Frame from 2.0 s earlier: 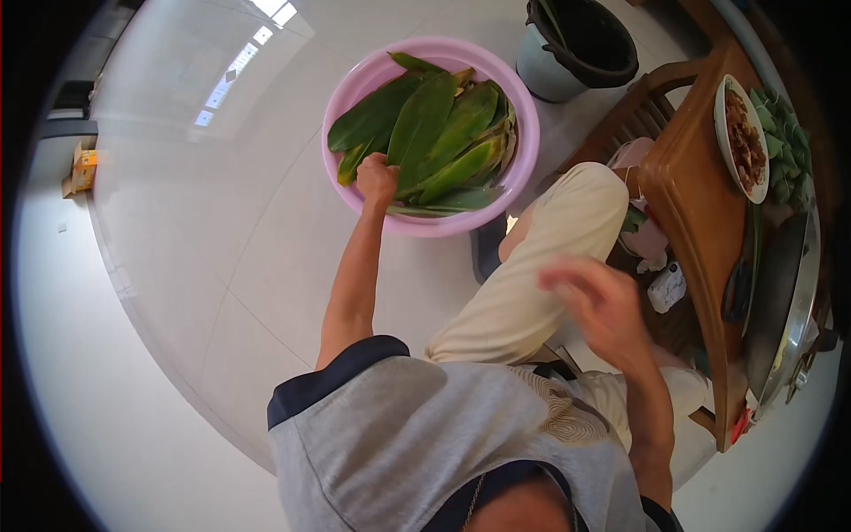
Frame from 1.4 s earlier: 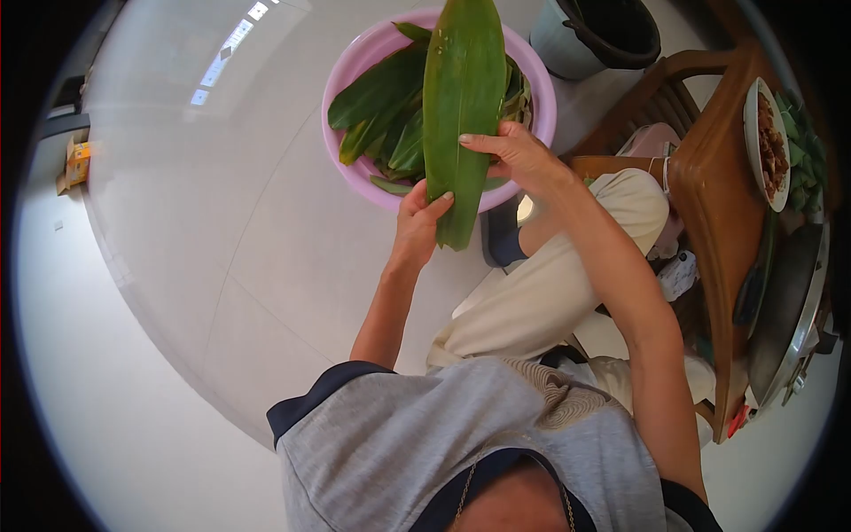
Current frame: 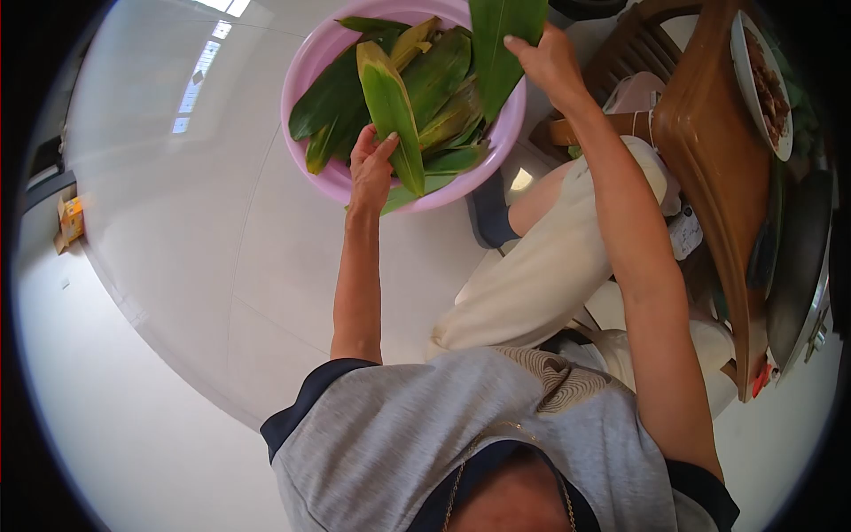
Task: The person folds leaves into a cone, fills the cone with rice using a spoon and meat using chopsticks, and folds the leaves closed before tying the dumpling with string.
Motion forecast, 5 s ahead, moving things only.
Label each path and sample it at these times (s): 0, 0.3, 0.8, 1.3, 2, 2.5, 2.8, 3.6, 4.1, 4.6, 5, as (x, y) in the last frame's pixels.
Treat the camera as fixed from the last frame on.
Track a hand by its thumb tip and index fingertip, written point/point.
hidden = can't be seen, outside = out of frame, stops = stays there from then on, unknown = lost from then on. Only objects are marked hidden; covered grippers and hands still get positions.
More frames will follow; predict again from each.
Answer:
large green bamboo leaf: (503, 40) (457, 54) (477, 74) (487, 68) (462, 53) (432, 13) (423, 30) (725, 48) hidden (805, 290) (811, 292)
small yellow-edged bamboo leaf: (391, 117) (403, 98) (392, 126) (427, 125) hidden hidden hidden hidden hidden hidden hidden
small green bamboo leaf: hidden hidden hidden hidden (408, 113) (451, 34) (459, 59) (700, 119) (810, 281) (782, 297) (793, 309)
left hand: (394, 134)/(393, 122) (407, 122)/(402, 99) (382, 138)/(382, 120) (405, 146)/(408, 126) (391, 110)/(402, 101) (463, 60)/(454, 46) (416, 71)/(385, 52) (618, 115)/(604, 71) (780, 247)/(777, 205) (786, 249)/(785, 226) (771, 346)/(785, 280)
right hand: (507, 40)/(511, 24) (464, 55)/(458, 52) (484, 46)/(482, 37) (496, 41)/(496, 29) (480, 53)/(474, 33) (473, 28)/(443, 47) (461, 43)/(441, 47) (795, 122)/(739, 40) (820, 309)/(829, 282) (785, 318)/(791, 292) (794, 329)/(798, 303)

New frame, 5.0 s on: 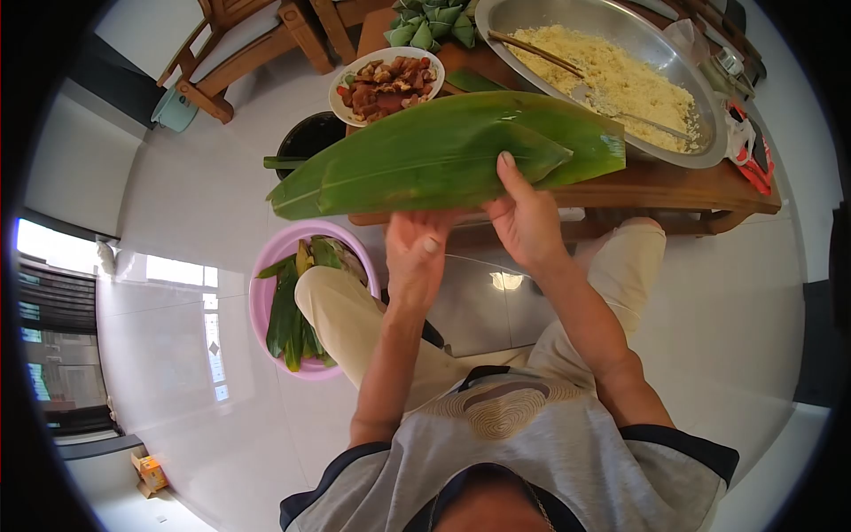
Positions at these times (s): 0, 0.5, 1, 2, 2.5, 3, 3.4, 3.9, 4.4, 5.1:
large green bamboo leaf: (445, 133) (438, 153) (447, 153) (409, 204) (404, 215) (402, 209) (452, 259) (479, 275) (490, 290) (497, 107)
small green bamboo leaf: (459, 162) (456, 182) (461, 181) (420, 205) (423, 210) (421, 207) hidden hidden hidden hidden
left hand: (430, 223)/(422, 175) (414, 196)/(394, 184) (422, 204)/(409, 191) (427, 207)/(415, 192) (420, 216)/(408, 201) (414, 218)/(403, 203) (438, 231)/(436, 199) (456, 252)/(467, 224) (464, 263)/(472, 232) (418, 155)/(401, 115)
right hand: (511, 152)/(494, 139) (507, 163)/(504, 144) (516, 168)/(512, 150) (493, 201)/(501, 159) (480, 211)/(473, 173) (474, 205)/(469, 160) (474, 207)/(456, 176) (485, 214)/(468, 195) (480, 218)/(457, 199) (486, 117)/(456, 119)

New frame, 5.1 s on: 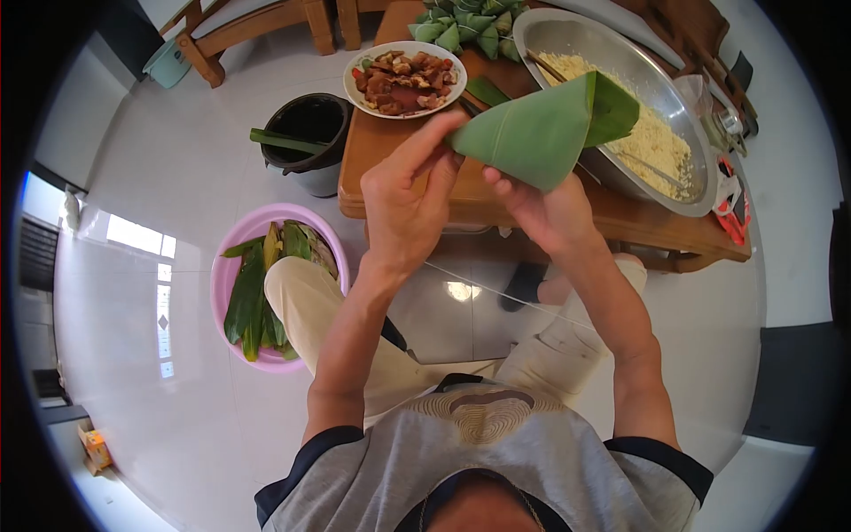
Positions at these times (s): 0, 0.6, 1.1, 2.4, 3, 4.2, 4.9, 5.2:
large green bamboo leaf: (545, 130) (512, 114) (454, 97) (447, 90) (447, 58) (632, 29) (620, 44) (619, 52)
small green bamboo leaf: hidden hidden hidden (445, 51) (449, 75) (636, 44) (623, 54) (622, 59)
metal spoon: (645, 164) (645, 164) (645, 164) (645, 164) (645, 164) (623, 145) (624, 130) (616, 156)
left hand: (455, 158)/(449, 113) (420, 175)/(430, 145) (470, 150)/(479, 143) (514, 144)/(497, 152) (518, 196)/(515, 138) (657, 109)/(649, 94) (637, 110)/(633, 100) (638, 116)/(631, 102)
right hand: (530, 137)/(497, 130) (509, 131)/(492, 135) (471, 118)/(457, 110) (469, 78)/(465, 67) (475, 125)/(463, 98) (647, 152)/(644, 152) (648, 136)/(651, 140) (638, 150)/(635, 149)

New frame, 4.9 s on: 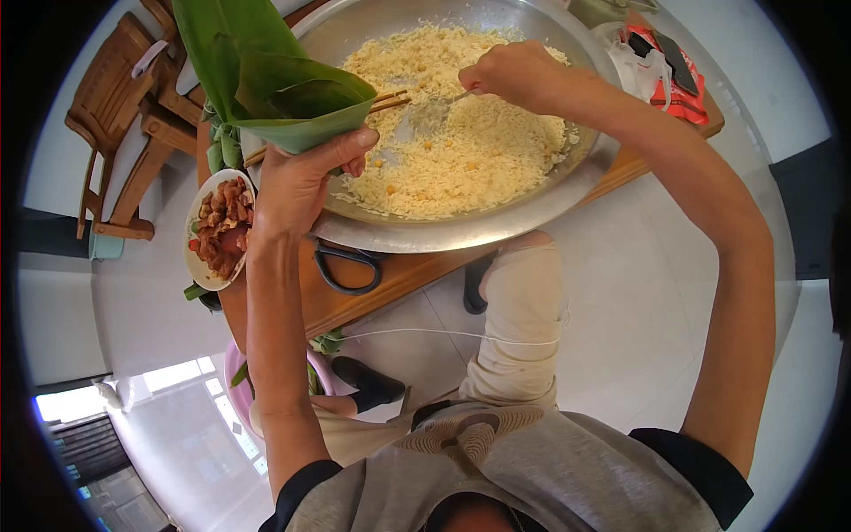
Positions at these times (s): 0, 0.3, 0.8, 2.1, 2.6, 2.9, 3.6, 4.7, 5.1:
large green bamboo leaf: (273, 82) (284, 89) (289, 82) (221, 94) (243, 93) (253, 93) (239, 70) (224, 93) (226, 87)
small green bamboo leaf: (290, 86) (297, 90) (307, 91) (255, 109) (262, 96) (269, 95) (257, 98) (259, 120) (260, 114)
metal spoon: (445, 105) (453, 146) (473, 129) (378, 9) (418, 151) (437, 168) (369, 51) (467, 141) (467, 141)
pair of wooden chopsticks: (383, 102) (383, 102) (383, 102) (383, 102) (383, 102) (383, 102) (383, 102) (433, 38) (458, 11)
left hand: (370, 134)/(362, 117) (375, 142)/(366, 120) (385, 162)/(370, 133) (358, 148)/(340, 115) (366, 148)/(351, 117) (374, 152)/(359, 123) (373, 159)/(356, 118) (385, 182)/(369, 153) (386, 172)/(366, 145)
right hand: (479, 91)/(487, 91) (470, 124)/(469, 122) (496, 115)/(502, 122) (483, 17)/outside (449, 129)/(436, 129) (462, 157)/(452, 163) (444, 16)/(420, 31) (324, 132)/(325, 116) outside/(439, 29)

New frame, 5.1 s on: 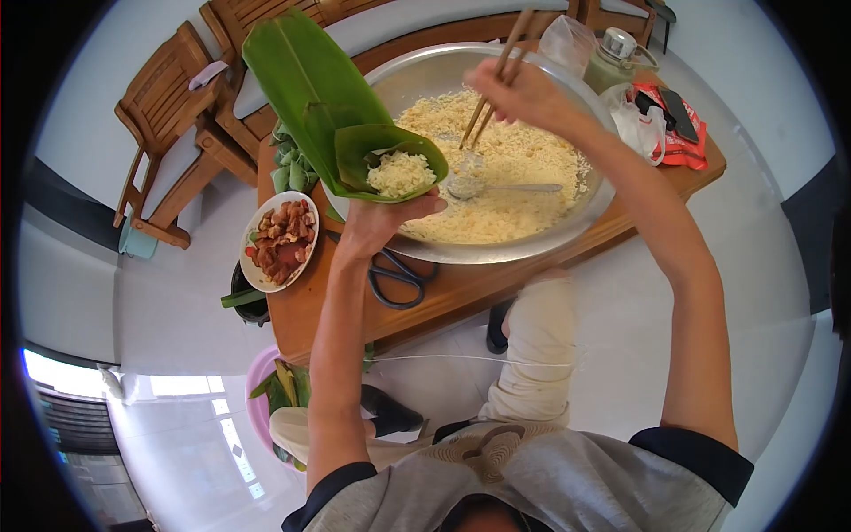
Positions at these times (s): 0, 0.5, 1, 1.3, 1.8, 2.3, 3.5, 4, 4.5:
large green bamboo leaf: (332, 120) (358, 112) (365, 111) (350, 118) (328, 114) (320, 113) (310, 118) stops
small green bamboo leaf: (356, 146) (378, 142) (387, 141) (369, 143) (353, 145) (349, 143) (338, 150) (341, 145) (335, 150)
pair of wooden chopsticks: (496, 82) (550, 65) (565, 90) (574, 78) (429, 80) (421, 77) (406, 81) (427, 79) (424, 81)
right hand: (466, 78)/(484, 100) (535, 13)/(518, 61) (524, 88)/(543, 110) (583, 16)/(561, 62) (376, 107)/(400, 101) (369, 100)/(407, 108) (357, 121)/(390, 116) (369, 87)/(407, 98) (375, 123)/(391, 118)

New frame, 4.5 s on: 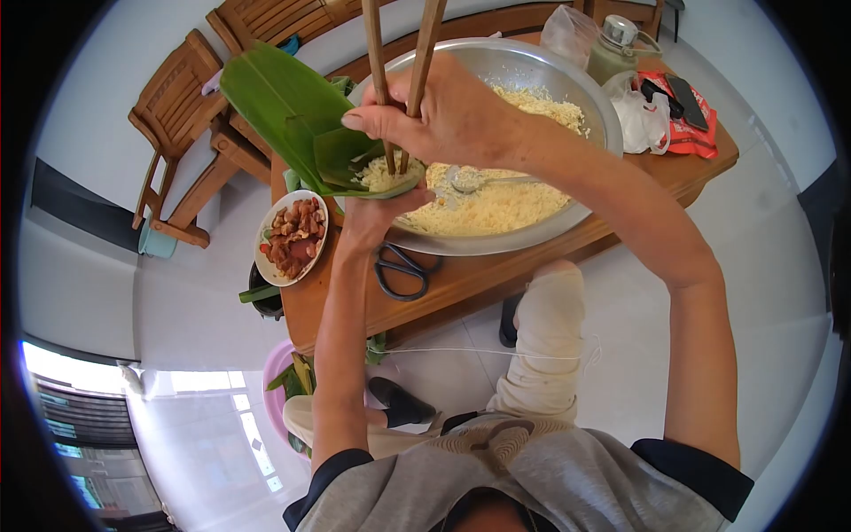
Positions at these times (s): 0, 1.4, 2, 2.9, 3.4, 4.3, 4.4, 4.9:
pair of wooden chopsticks: (400, 82) (416, 74) (408, 79) (415, 65) (383, 89) (390, 76) (394, 81) (402, 75)
right hand: (356, 125)/(374, 119) (367, 90)/(414, 105) (354, 97)/(389, 106) (348, 59)/(379, 66) (341, 132)/(376, 139) (340, 93)/(396, 107) (349, 105)/(398, 116) (346, 80)/(398, 96)

